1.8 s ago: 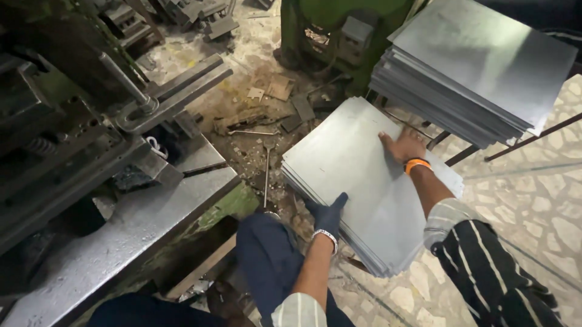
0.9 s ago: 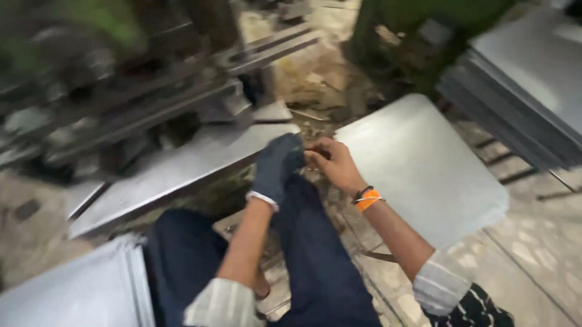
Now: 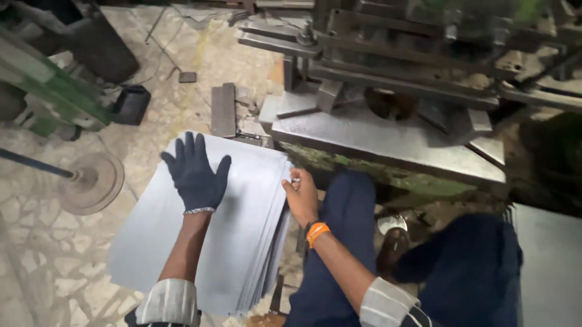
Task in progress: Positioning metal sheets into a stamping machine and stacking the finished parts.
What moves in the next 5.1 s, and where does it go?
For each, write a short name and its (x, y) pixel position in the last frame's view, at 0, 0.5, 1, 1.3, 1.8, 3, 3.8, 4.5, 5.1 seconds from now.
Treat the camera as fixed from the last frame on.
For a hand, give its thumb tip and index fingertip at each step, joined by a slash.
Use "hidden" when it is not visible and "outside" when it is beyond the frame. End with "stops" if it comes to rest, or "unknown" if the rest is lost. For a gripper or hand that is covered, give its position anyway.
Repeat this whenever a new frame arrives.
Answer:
grey metal sheet: (202, 223) (197, 221) (256, 208) (378, 199) (406, 176) (417, 139) (410, 141) (409, 165) (384, 230)
left hand: (221, 157)/(197, 139) (154, 166)/(137, 177) (185, 142)/(185, 148) (285, 165)/(286, 161) (338, 169)/(332, 159) (356, 117)/(340, 116) (360, 110)/(338, 114) (339, 148)/(330, 139) (342, 213)/(327, 206)
right hand: (284, 185)/(288, 175) (253, 212)/(254, 189) (358, 201)/(342, 181) (474, 196)/(475, 181) (492, 188)/(493, 168) (492, 129)/(499, 139) (488, 131)/(492, 136) (495, 169)/(493, 164) (450, 231)/(449, 232)

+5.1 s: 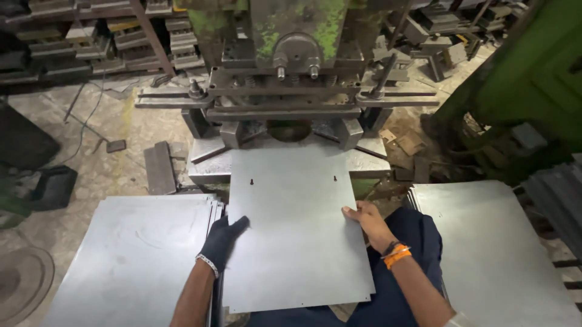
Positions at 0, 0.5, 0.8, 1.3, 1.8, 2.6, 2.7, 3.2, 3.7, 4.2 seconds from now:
grey metal sheet: (136, 265) (136, 265) (136, 265) (136, 265) (138, 272) (114, 268) (123, 254) (291, 190) (291, 148) (292, 148)
left hand: (252, 220)/(243, 220) (230, 204)/(229, 210) (158, 214)/(140, 206) (93, 232)/(68, 238) (103, 228)/(79, 251) (41, 227)/(28, 243) (38, 218)/(30, 234) (213, 187)/(216, 180) (249, 136)/(238, 140) (246, 131)/(236, 136)
right hand: (344, 209)/(345, 210) (332, 206)/(341, 194) (212, 224)/(208, 209) (188, 235)/(188, 218) (200, 273)/(191, 249) (182, 251)/(181, 216) (184, 235)/(195, 196) (339, 178)/(340, 164) (338, 131)/(339, 126) (338, 124)/(339, 121)

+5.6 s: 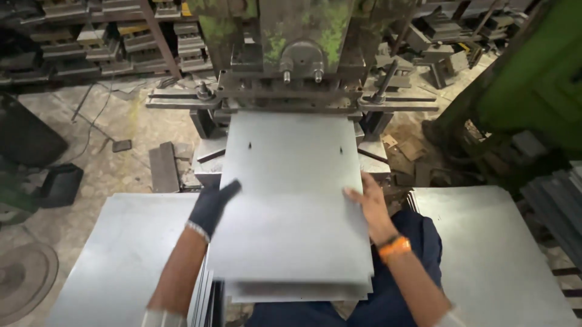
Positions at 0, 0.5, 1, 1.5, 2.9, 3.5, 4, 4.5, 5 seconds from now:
grey metal sheet: (293, 193) (289, 225) (282, 206) stops
left hand: (245, 179)/(231, 175) (196, 196)/(189, 191) (97, 228)/(63, 243) (117, 239)/(91, 235) (128, 239)/(104, 232) (104, 216)/(64, 224) (93, 226)/(62, 240) (88, 226)/(67, 242) (75, 229)/(59, 238)
right hand: (345, 189)/(351, 171) (328, 203)/(336, 186) (188, 251)/(187, 231) (185, 223)/(188, 204) (172, 211)/(164, 208) (182, 252)/(172, 233) (188, 219)/(197, 206) (189, 214)/(188, 201) (174, 233)/(180, 228)

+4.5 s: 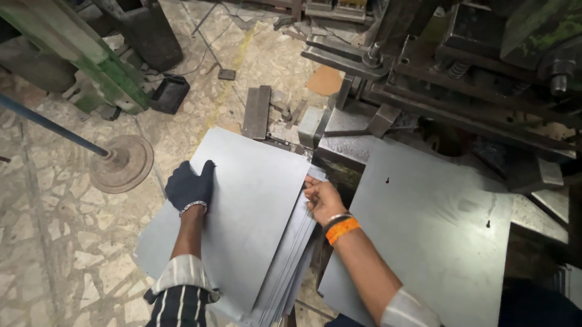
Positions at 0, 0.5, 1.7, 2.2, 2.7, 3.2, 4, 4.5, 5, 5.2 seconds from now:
grey metal sheet: (241, 216) (246, 221) (469, 173) (460, 174) (464, 178) (446, 250) (419, 233) (412, 230) (427, 297) (427, 297)
grey metal sheet: hidden hidden (248, 211) (248, 211) (248, 211) (248, 211) (248, 211) (229, 219) (221, 196) (236, 185)
left hand: (211, 163)/(190, 169) (207, 167)/(188, 166) (426, 138)/(403, 132) (419, 133)/(397, 129) (424, 136)/(404, 131) (405, 218)/(382, 196) (230, 166)/(214, 153) (197, 171)/(175, 185) (166, 146)/(148, 162) (179, 137)/(165, 156)
right hand: (304, 193)/(304, 176) (289, 211)/(294, 205) (549, 178)/(548, 170) (551, 179)/(548, 177) (551, 179)/(549, 175) (535, 281)/(543, 261) (383, 238)/(389, 203) (374, 260)/(378, 219) (331, 250)/(357, 261) (359, 243)/(361, 240)

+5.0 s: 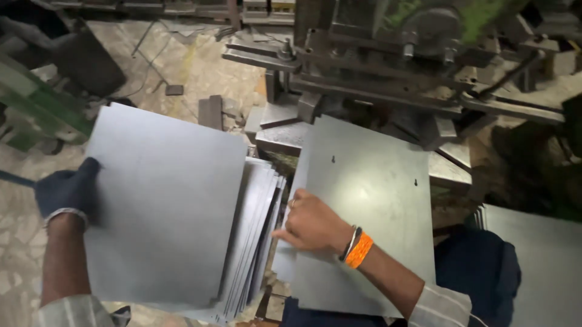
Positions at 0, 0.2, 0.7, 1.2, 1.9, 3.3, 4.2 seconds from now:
grey metal sheet: (164, 204) (178, 191) (352, 208) (388, 150) (391, 139) (375, 139) (362, 210)
left hand: (94, 165)/(79, 185) (106, 153)/(97, 175) (282, 180)/(286, 159) (331, 126)/(318, 116) (333, 110)/(320, 107) (335, 107)/(319, 105) (299, 185)/(285, 167)
right hand: (272, 230)/(299, 236) (289, 217)/(292, 214) (426, 232)/(428, 212) (454, 151)/(457, 142) (453, 132)/(457, 133) (438, 133)/(441, 125) (430, 224)/(446, 221)

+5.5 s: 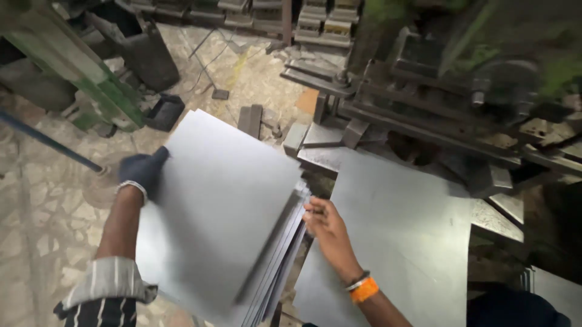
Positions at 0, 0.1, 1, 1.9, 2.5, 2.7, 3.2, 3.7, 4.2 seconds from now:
grey metal sheet: (216, 209) (242, 215) (413, 205) (423, 181) (419, 175) (415, 179) (408, 181) (416, 203) (388, 253)
left hand: (168, 154)/(156, 171) (191, 151)/(182, 162) (351, 181)/(342, 164) (380, 142)/(364, 139) (378, 142)/(362, 140) (376, 142)/(360, 139) (368, 142)/(356, 137) (391, 174)/(359, 157) (300, 185)/(297, 173)
right hand: (306, 219)/(307, 202) (332, 220)/(323, 206) (510, 233)/(509, 226) (508, 180)/(521, 202) (504, 180)/(507, 187) (497, 181)/(496, 181) (491, 181)/(489, 182) (512, 222)/(508, 207) (463, 249)/(484, 231)

